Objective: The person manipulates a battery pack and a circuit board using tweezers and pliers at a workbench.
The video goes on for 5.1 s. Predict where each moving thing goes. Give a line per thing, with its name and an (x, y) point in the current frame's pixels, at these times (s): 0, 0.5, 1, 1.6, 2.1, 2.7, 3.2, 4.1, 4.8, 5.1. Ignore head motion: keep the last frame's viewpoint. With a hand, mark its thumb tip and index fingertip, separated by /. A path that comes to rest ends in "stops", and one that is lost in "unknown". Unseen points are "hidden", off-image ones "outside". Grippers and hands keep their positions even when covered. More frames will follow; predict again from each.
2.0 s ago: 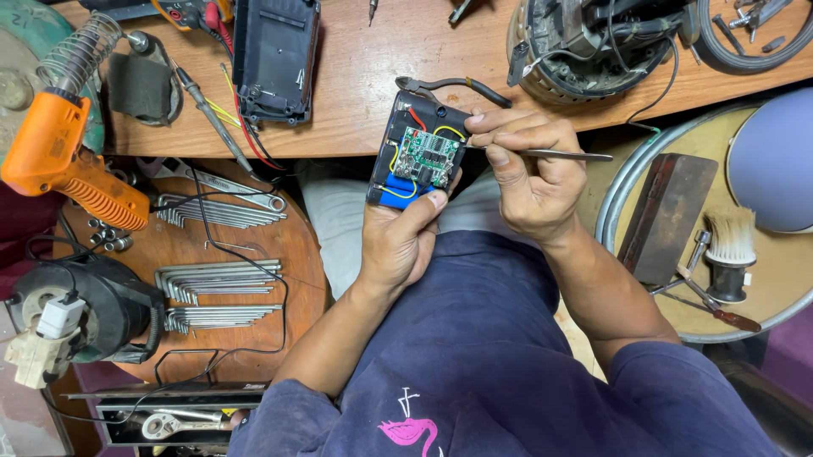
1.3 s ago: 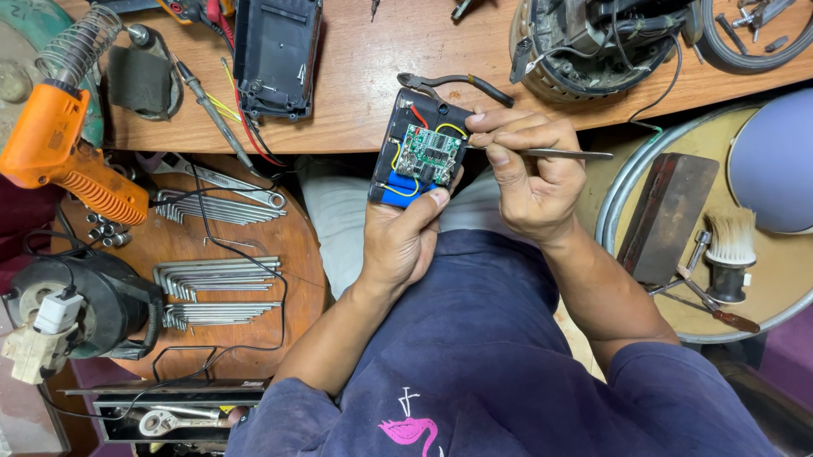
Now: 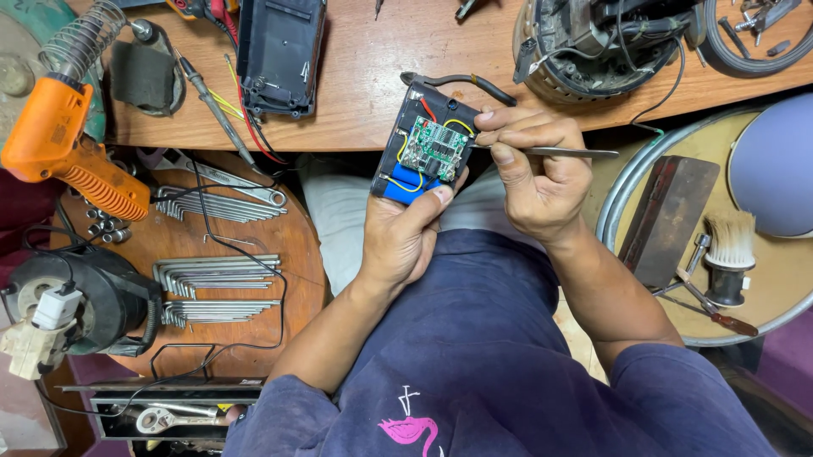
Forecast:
metal tweezers: (549, 151) (555, 149) (540, 161) (537, 158) (514, 187) (522, 183) (522, 180) (531, 176) stops
left hand: (455, 188)/(438, 140) (444, 192)/(427, 136) (413, 179)/(426, 145) (400, 165)/(438, 151) (427, 175)/(421, 131) (440, 180)/(425, 136) (440, 181)/(429, 137) (445, 182)/(436, 140) stops
right hand: (498, 141)/(506, 142) (516, 141)/(518, 141) (492, 154)/(505, 151) (492, 152)/(504, 149) (461, 177)/(472, 173) (473, 171)/(482, 169) (472, 165)/(481, 166) (483, 162)/(492, 163) stops

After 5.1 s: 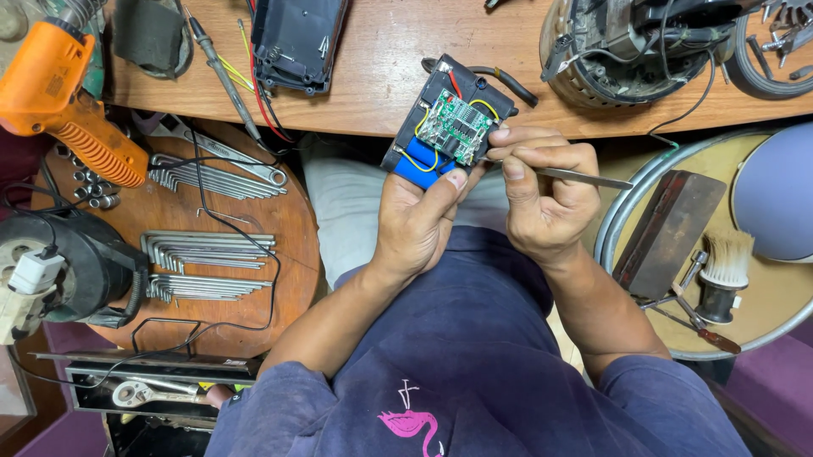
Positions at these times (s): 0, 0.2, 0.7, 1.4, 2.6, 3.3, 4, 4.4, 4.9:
battery pack with green circuit board: (448, 124) (448, 126) (450, 128) (434, 135) (440, 133) (441, 129) (445, 131) (455, 138) (444, 128)
metal tweezers: (560, 173) (560, 172) (561, 168) (541, 176) (540, 165) (550, 159) (593, 161) (546, 173) (537, 185)
left hand: (466, 174)/(456, 124) (467, 177)/(456, 127) (468, 176)/(457, 126) (450, 178)/(444, 128) (462, 169)/(456, 139) (468, 169)/(462, 129) (422, 151)/(451, 124) (428, 147)/(465, 129) (448, 171)/(445, 127)
right hand: (510, 153)/(521, 156) (511, 154)/(520, 156) (514, 150)/(522, 152) (494, 174)/(499, 164) (492, 159)/(496, 155) (501, 149)/(505, 149) (593, 159)/(554, 129) (510, 171)/(512, 156) (495, 177)/(501, 174)

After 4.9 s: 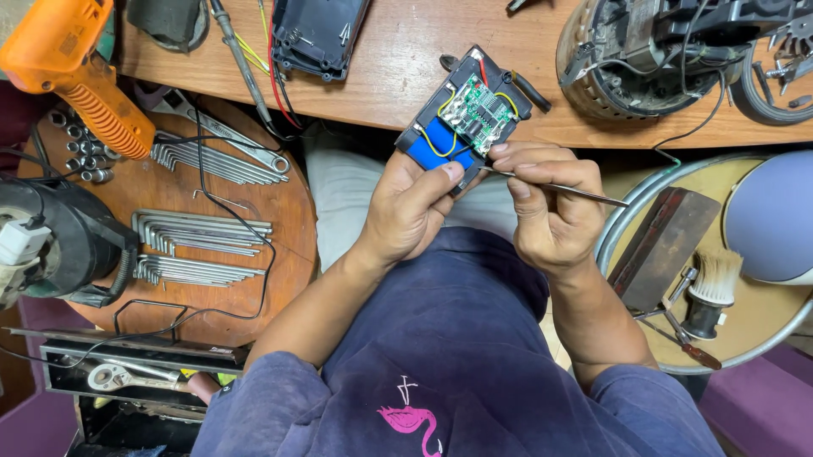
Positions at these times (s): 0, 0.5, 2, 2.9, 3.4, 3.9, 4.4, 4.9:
battery pack with green circuit board: (464, 123) (465, 125) (472, 129) (473, 143) (471, 149) stops
metal tweezers: (555, 187) (550, 191) (570, 191) (571, 208) (588, 202) (569, 211) (576, 212) (581, 210)
left hand: (463, 167)/(464, 122) (465, 169)/(466, 125) (467, 171)/(475, 125) (469, 191)/(461, 154) (460, 196)/(455, 159) (463, 199)/(458, 161) stops
right hand: (515, 176)/(520, 173) (509, 178)/(515, 177) (526, 181)/(531, 182) (519, 197)/(526, 196) (539, 204)/(541, 200) (521, 207)/(529, 203) (525, 206)/(533, 202) (531, 208)/(538, 204)

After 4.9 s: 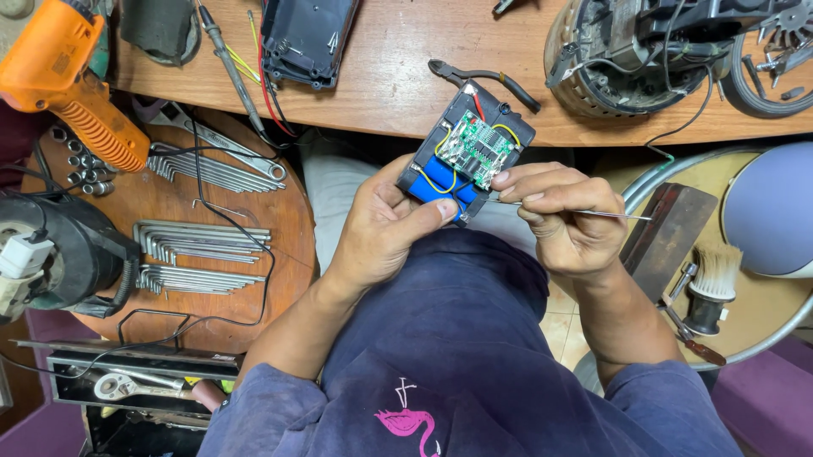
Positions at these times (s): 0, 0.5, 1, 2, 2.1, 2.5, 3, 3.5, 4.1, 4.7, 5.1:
battery pack with green circuit board: (465, 154) (465, 153) (468, 148) (466, 144) (466, 143) (470, 140) stops
metal tweezers: (570, 211) (568, 212) (578, 210) (570, 205) (570, 204) (580, 195) (574, 204) (576, 203) (576, 205) (577, 202) (580, 198)
right hand: (521, 210)/(528, 206) (515, 210)/(523, 205) (535, 209)/(539, 206) (526, 198)/(535, 198) (527, 197)/(536, 197) (541, 189)/(548, 188) (532, 197)/(543, 198) (533, 196)/(544, 197) (535, 196)/(545, 197) (536, 191)/(545, 193) (543, 189)/(548, 190)

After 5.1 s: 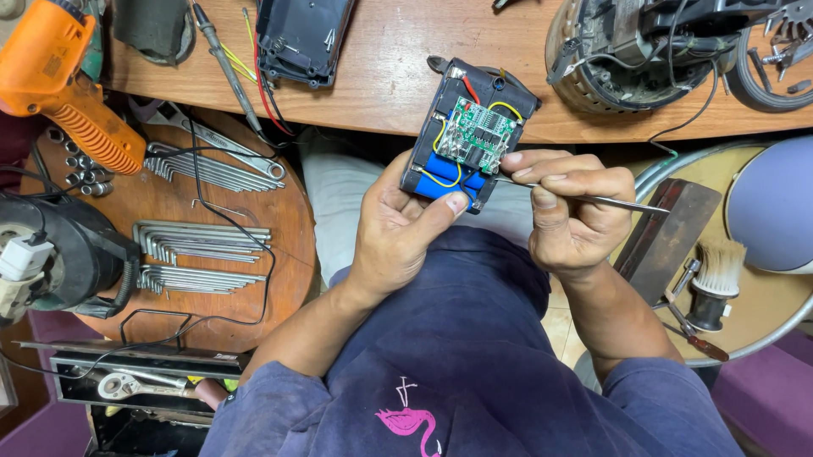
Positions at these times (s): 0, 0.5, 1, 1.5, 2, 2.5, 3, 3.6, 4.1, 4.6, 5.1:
battery pack with green circuit board: (469, 136) (468, 138) (469, 139) (464, 139) (474, 137) (467, 134) (465, 136) (462, 117) (460, 119) stops
metal tweezers: (579, 196) (579, 197) (578, 198) (572, 200) (584, 191) (568, 188) (563, 186) (549, 191) (547, 198) stops
left hand: (463, 193)/(454, 159) (463, 194)/(453, 160) (463, 192)/(454, 159) (460, 193)/(449, 163) (464, 187)/(456, 150) (444, 167)/(451, 139) (440, 164)/(450, 143) (455, 166)/(444, 115) (453, 169)/(442, 117) (453, 175)/(440, 127) (454, 178)/(442, 132)
right hand: (542, 186)/(547, 187) (539, 187)/(547, 189) (538, 188)/(546, 190) (528, 189)/(538, 192) (550, 184)/(557, 189) (534, 183)/(543, 186) (530, 180)/(539, 182) (513, 181)/(519, 182) (508, 186)/(515, 187) (507, 191)/(513, 192) (514, 188)/(520, 188)

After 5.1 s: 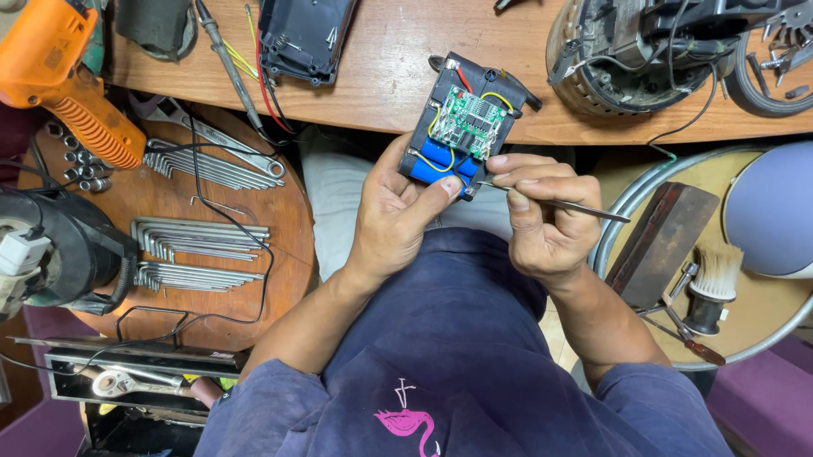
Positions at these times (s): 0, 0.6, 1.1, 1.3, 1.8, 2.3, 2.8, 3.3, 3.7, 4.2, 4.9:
metal tweezers: (554, 202) (557, 200) (563, 199) (571, 196) stops
right hand: (515, 190)/(521, 191) (519, 188)/(527, 190) (528, 187)/(536, 189) (536, 184)/(541, 187) stops

